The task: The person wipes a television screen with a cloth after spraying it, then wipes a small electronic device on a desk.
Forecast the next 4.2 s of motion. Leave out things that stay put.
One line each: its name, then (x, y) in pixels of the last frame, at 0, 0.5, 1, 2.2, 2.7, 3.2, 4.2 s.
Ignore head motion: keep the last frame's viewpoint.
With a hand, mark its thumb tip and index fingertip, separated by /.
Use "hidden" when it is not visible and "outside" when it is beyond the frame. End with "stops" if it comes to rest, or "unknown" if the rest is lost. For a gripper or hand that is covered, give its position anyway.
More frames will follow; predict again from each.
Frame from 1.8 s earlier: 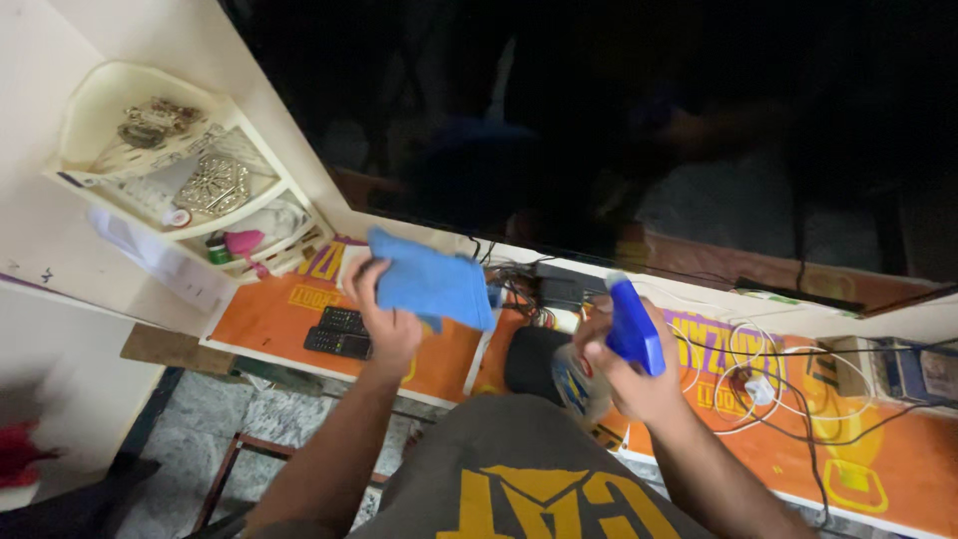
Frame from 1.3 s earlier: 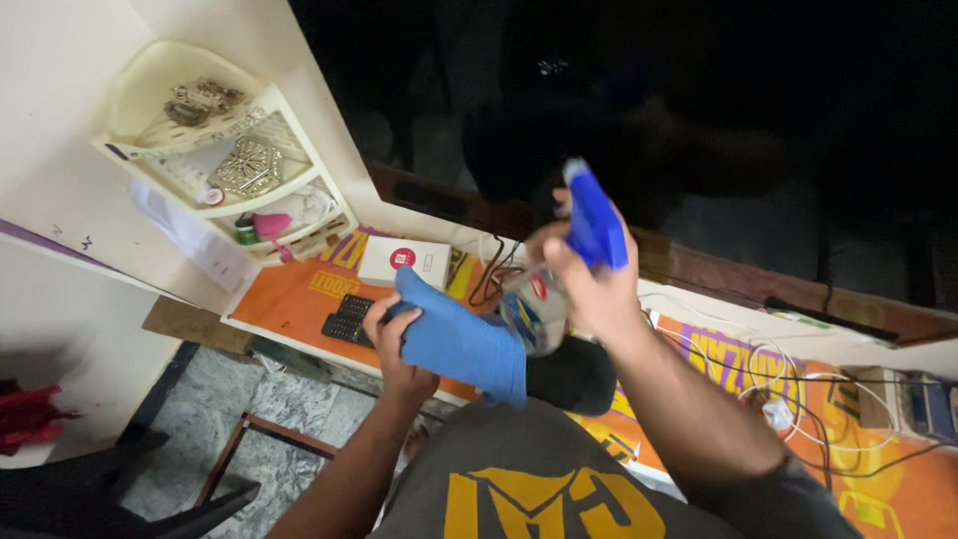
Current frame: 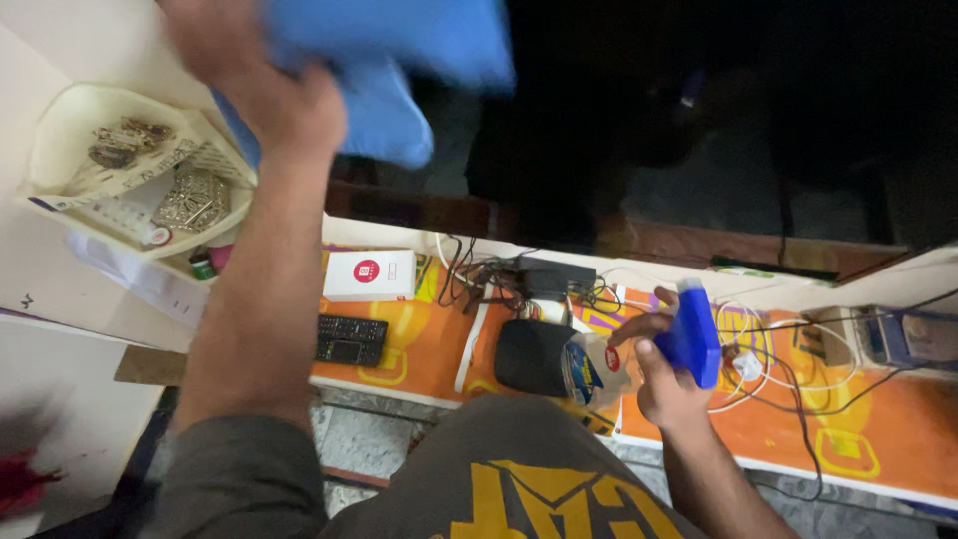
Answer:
blue cleaning cloth: (374, 60) (496, 173) (538, 184) (461, 87) (517, 132) (526, 270) (348, 297)
clear spray bottle with blue nozzle: (636, 356) (625, 361) (609, 365) (608, 367) (576, 364) (584, 381) (373, 358)
left hand: (341, 60)/(302, 12) (494, 171)/(522, 165) (518, 183)/(549, 169) (353, 65)/(346, 21) (496, 145)/(497, 110) (509, 275)/(549, 253) (377, 408)/(404, 361)
right hand: (639, 344)/(657, 292) (627, 364)/(649, 308) (612, 370)/(625, 316) (609, 364)/(608, 325) (576, 364)/(580, 318) (581, 384)/(596, 334) (347, 401)/(381, 309)

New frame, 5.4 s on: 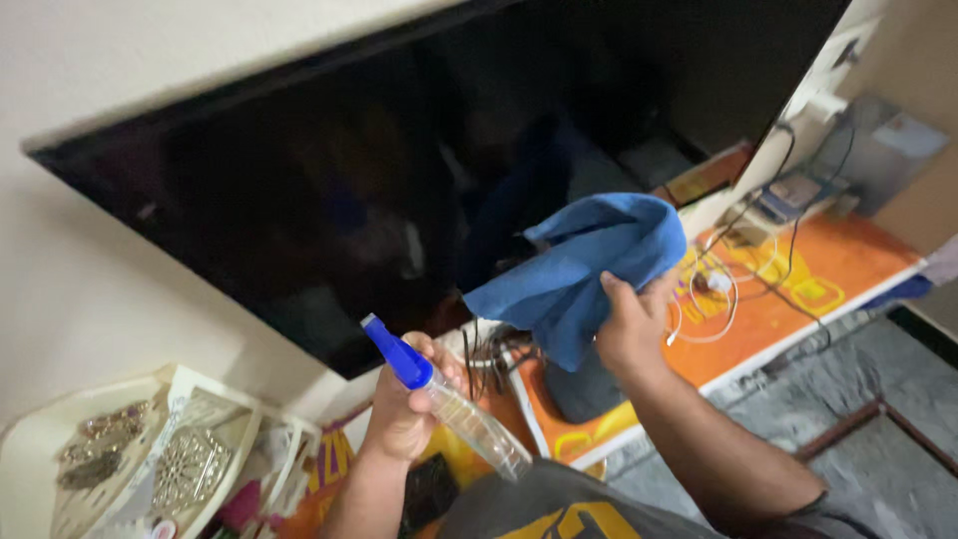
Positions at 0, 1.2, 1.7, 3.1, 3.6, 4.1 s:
blue cleaning cloth: (591, 269) (540, 209) (581, 173) (400, 166) (277, 155) (319, 239)
clear spray bottle with blue nozzle: (446, 401) (428, 345) (432, 367) (318, 436) (290, 445) (279, 441)
left hand: (424, 402)/(430, 358) (440, 342)/(406, 287) (454, 364)/(422, 314) (348, 437)/(322, 386) (314, 448)/(292, 392) (305, 443)/(278, 386)
right hand: (616, 274)/(642, 233) (511, 245)/(486, 219) (529, 213)/(515, 187) (359, 198)/(332, 143) (234, 224)/(165, 153) (301, 290)/(253, 262)

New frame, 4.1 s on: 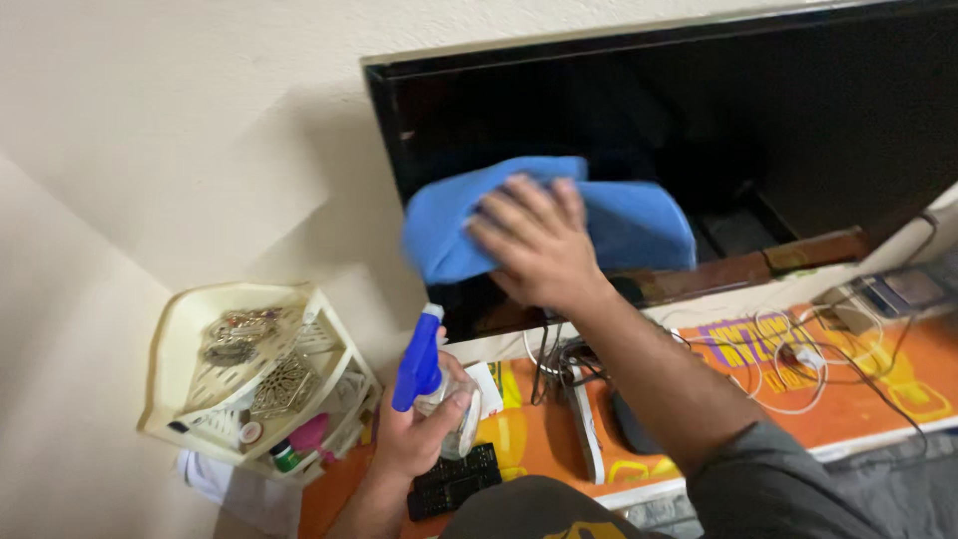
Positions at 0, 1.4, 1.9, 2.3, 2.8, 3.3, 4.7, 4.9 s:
blue cleaning cloth: (539, 214) (895, 442) (832, 446) (866, 422) (869, 428) (883, 434) (790, 392) (770, 390)
clear spray bottle with blue nozzle: (439, 389) (666, 405) (729, 429) (762, 428) (786, 426) (780, 391) (702, 462) (683, 472)
left hand: (463, 398)/(444, 339) (646, 441)/(636, 420) (696, 453)/(669, 440) (718, 448)/(690, 442) (737, 449)/(710, 438) (729, 414)/(700, 400) (647, 447)/(624, 440) (631, 459)/(612, 450)
right hand: (498, 256)/(480, 218) (921, 469)/(942, 443) (861, 443)/(850, 431) (898, 424)/(886, 411) (902, 430)/(887, 414) (913, 433)/(896, 414) (780, 404)/(789, 369) (755, 415)/(750, 375)

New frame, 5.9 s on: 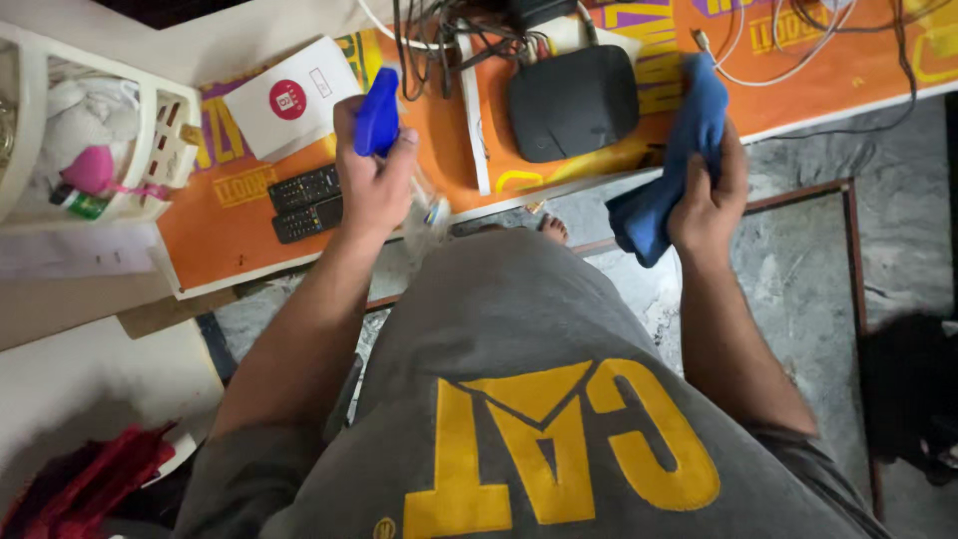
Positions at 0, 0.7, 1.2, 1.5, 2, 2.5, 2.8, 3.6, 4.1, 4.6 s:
blue cleaning cloth: (681, 162) (668, 165) (682, 173) (675, 198) (579, 225) (592, 255) (601, 232) (649, 212) (678, 217) (660, 219)
clear spray bottle with blue nozzle: (397, 162) (436, 117) (479, 175) stops
left hand: (410, 135)/(385, 107) (390, 141)/(358, 107) (463, 193)/(446, 176) (521, 195)/(507, 146) (557, 269)/(586, 207) (563, 290)/(589, 247) (585, 247)/(590, 224) (569, 181)/(582, 58) (563, 196)/(637, 126) (559, 198)/(629, 95)
right hand: (696, 163)/(714, 122) (686, 161)/(706, 120) (703, 179)/(718, 139) (698, 194)/(709, 173) (571, 268)/(581, 256) (615, 257)/(622, 228) (614, 213)/(627, 181) (617, 203)/(618, 165) (639, 207)/(645, 168) (621, 205)/(621, 170)

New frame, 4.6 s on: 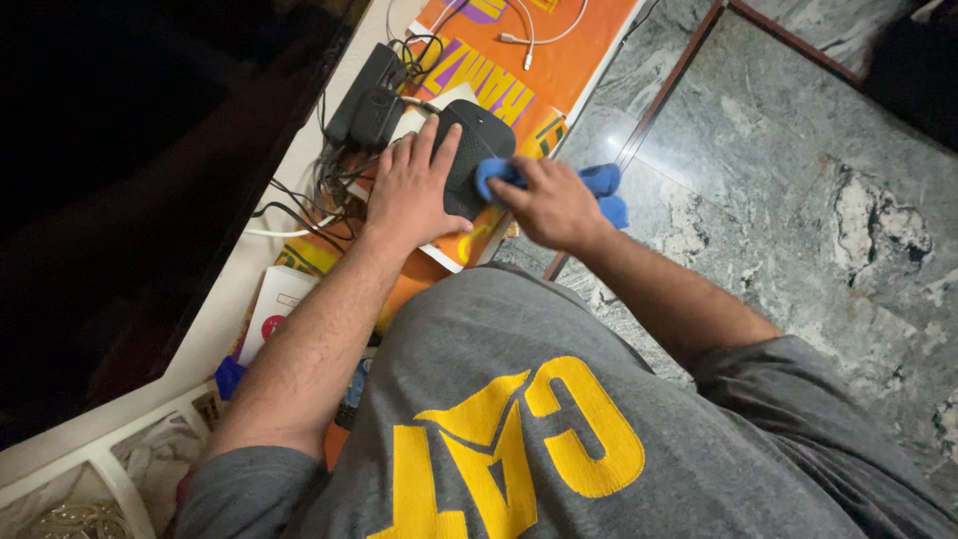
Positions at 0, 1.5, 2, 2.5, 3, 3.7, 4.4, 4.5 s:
blue cleaning cloth: (551, 187) (554, 118) (566, 161) (545, 162) (536, 169) (517, 165) (521, 207) (535, 181)
left hand: (468, 228)/(452, 122) (467, 230)/(427, 118) (467, 232)/(423, 128) (471, 228)/(418, 142) (469, 229)/(406, 150) (457, 222)/(396, 154) (460, 218)/(401, 149) (462, 225)/(404, 152)
right hand: (515, 199)/(492, 176) (490, 131)/(456, 117) (510, 182)/(482, 156) (485, 189)/(456, 162) (464, 198)/(443, 172) (470, 154)/(449, 127) (486, 213)/(455, 192) (496, 191)/(469, 163)

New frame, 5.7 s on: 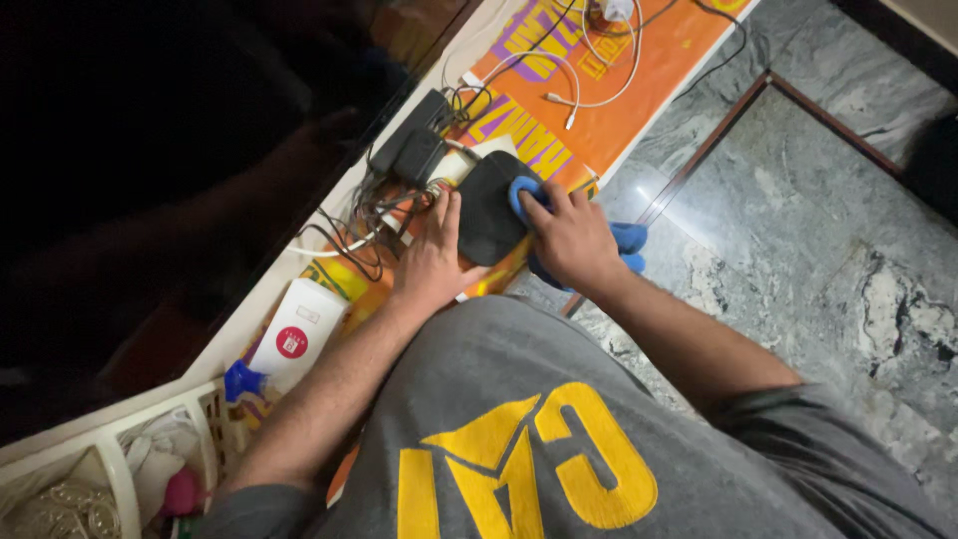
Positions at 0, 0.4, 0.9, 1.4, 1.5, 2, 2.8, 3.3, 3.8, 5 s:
blue cleaning cloth: (576, 237) (580, 226) (562, 219) (546, 209) (542, 218) (538, 238) (601, 238) (519, 271) (492, 249) (516, 270)
left hand: (489, 269)/(450, 190) (490, 275)/(451, 190) (487, 280)/(442, 191) (489, 275)/(431, 195) (487, 272)/(429, 192) (476, 270)/(433, 191) (486, 271)/(427, 196) (482, 264)/(404, 214) (470, 262)/(400, 219) (474, 256)/(421, 208)
right hand: (535, 242)/(514, 206) (540, 242)/(513, 210) (518, 207)/(498, 172) (495, 209)/(477, 177) (482, 232)/(460, 202) (493, 286)/(470, 269) (580, 229)/(565, 186) (487, 268)/(462, 218) (448, 237)/(415, 214) (477, 257)/(442, 235)

